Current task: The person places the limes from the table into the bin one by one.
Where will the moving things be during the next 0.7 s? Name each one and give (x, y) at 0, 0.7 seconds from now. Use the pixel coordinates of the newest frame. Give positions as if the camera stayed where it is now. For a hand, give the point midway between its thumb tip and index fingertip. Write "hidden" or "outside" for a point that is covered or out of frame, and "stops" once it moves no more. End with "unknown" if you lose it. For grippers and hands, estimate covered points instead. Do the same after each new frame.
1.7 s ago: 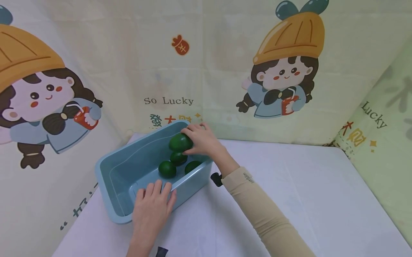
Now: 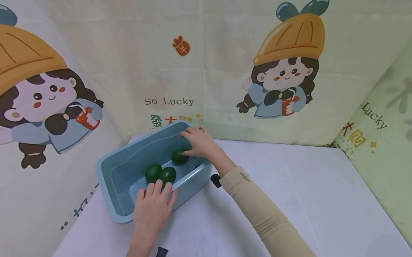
right hand: (180, 146) (189, 145)

